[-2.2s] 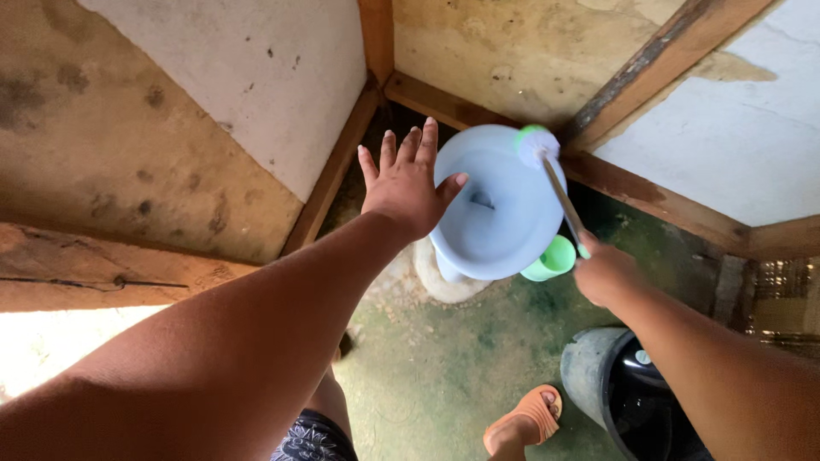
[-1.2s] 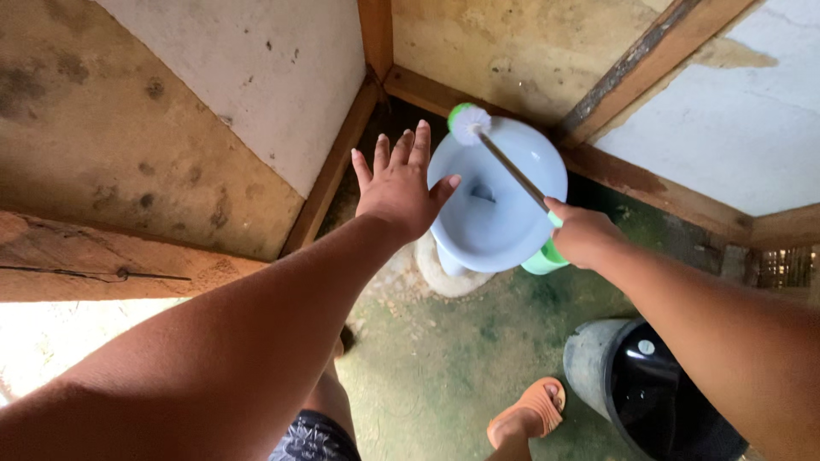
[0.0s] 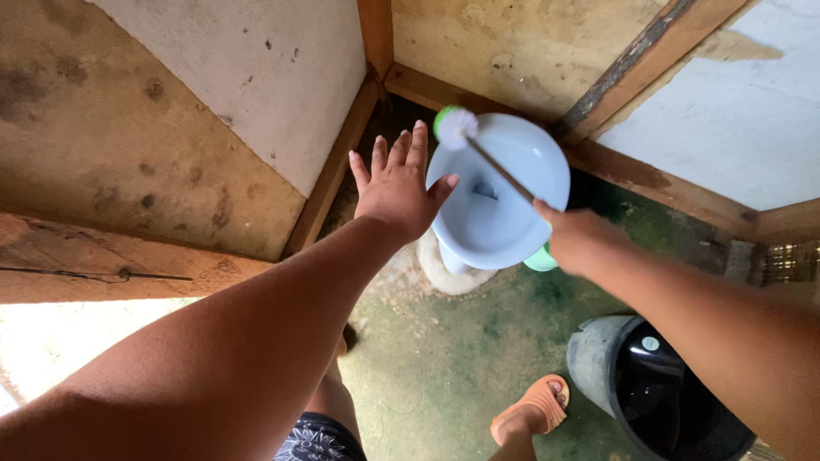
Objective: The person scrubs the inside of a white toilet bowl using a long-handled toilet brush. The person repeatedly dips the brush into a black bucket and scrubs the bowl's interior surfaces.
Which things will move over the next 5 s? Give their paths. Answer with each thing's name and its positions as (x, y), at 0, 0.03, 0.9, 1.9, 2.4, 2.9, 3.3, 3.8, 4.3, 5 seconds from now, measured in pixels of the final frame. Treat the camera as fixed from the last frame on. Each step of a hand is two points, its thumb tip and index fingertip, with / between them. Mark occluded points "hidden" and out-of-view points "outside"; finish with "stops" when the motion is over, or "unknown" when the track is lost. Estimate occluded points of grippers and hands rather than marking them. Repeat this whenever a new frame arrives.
long-handled green and white toilet brush: (501, 170) (498, 178) (519, 163) (519, 154) (542, 134) (531, 155) (533, 146) (527, 157) (532, 154) (518, 164)
right hand: (570, 238)/(538, 202) (574, 243)/(538, 208) (600, 213)/(557, 187) (600, 182)/(570, 165) (599, 162)/(605, 165) (605, 200)/(588, 177) (602, 187)/(585, 161) (604, 197)/(585, 172) (610, 198)/(593, 172) (583, 202)/(587, 204)

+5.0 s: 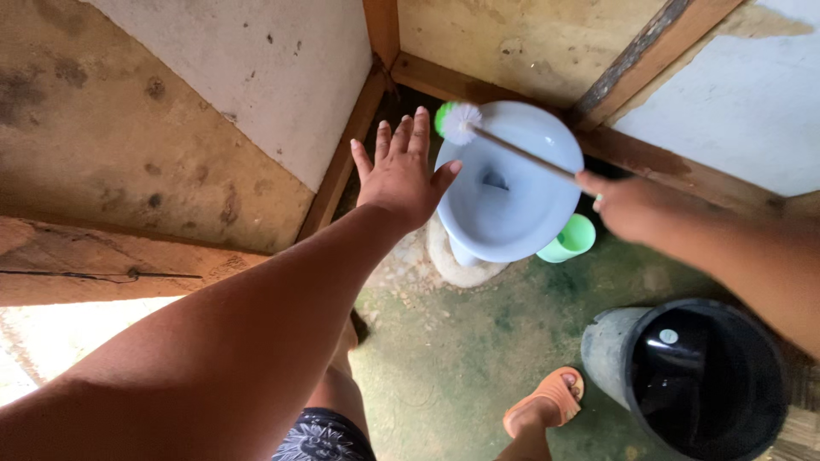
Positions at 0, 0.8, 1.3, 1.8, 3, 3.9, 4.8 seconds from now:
long-handled green and white toilet brush: (523, 154) (520, 173) (518, 180) (515, 179) (515, 160) (536, 137) (588, 175)
left hand: (459, 162)/(420, 109) (457, 160)/(418, 107) (459, 161)/(420, 107) (460, 165)/(423, 111) (465, 171)/(427, 115) (467, 174)/(429, 119) (472, 182)/(437, 128)
right hand: (591, 193)/(595, 195) (608, 214)/(585, 195) (607, 229)/(577, 201) (600, 226)/(576, 202) (549, 212)/(544, 191) (583, 188)/(573, 158) (610, 245)/(620, 215)

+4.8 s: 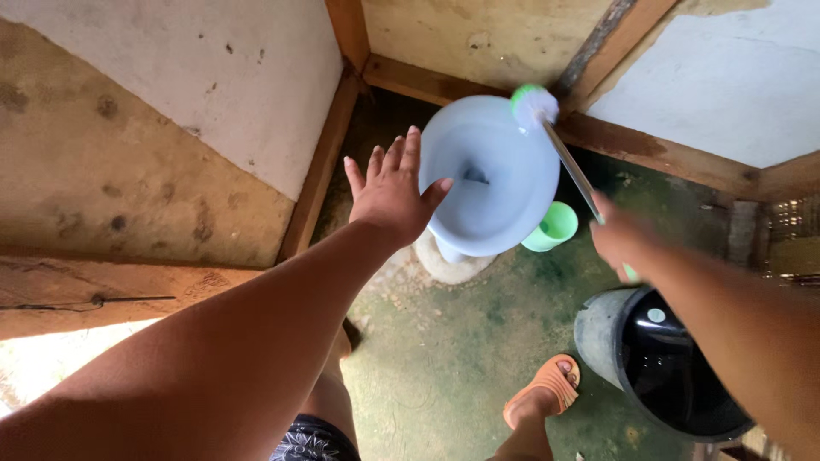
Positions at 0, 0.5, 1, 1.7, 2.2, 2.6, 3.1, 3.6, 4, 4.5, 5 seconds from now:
long-handled green and white toilet brush: (568, 161) (562, 149) (579, 206) (573, 201) (576, 214) (586, 192) (581, 193) (586, 185) (575, 157) (572, 158) (613, 219)
left hand: (449, 180)/(411, 128) (466, 179)/(427, 126) (488, 168)/(447, 106) (497, 162)/(457, 96) (488, 166)/(448, 105) (487, 167)/(448, 108) (489, 166)/(449, 111) (491, 164)/(450, 109) (498, 162)/(459, 107) (497, 167)/(459, 111) (502, 169)/(464, 112)
right hand: (593, 229)/(602, 198) (584, 208)/(585, 183) (626, 256)/(613, 227) (616, 240)/(603, 221) (621, 264)/(612, 234) (635, 251)/(618, 214) (630, 251)/(615, 218) (641, 250)/(624, 210) (625, 213)/(614, 180) (615, 214)/(609, 183) (683, 269)/(672, 263)

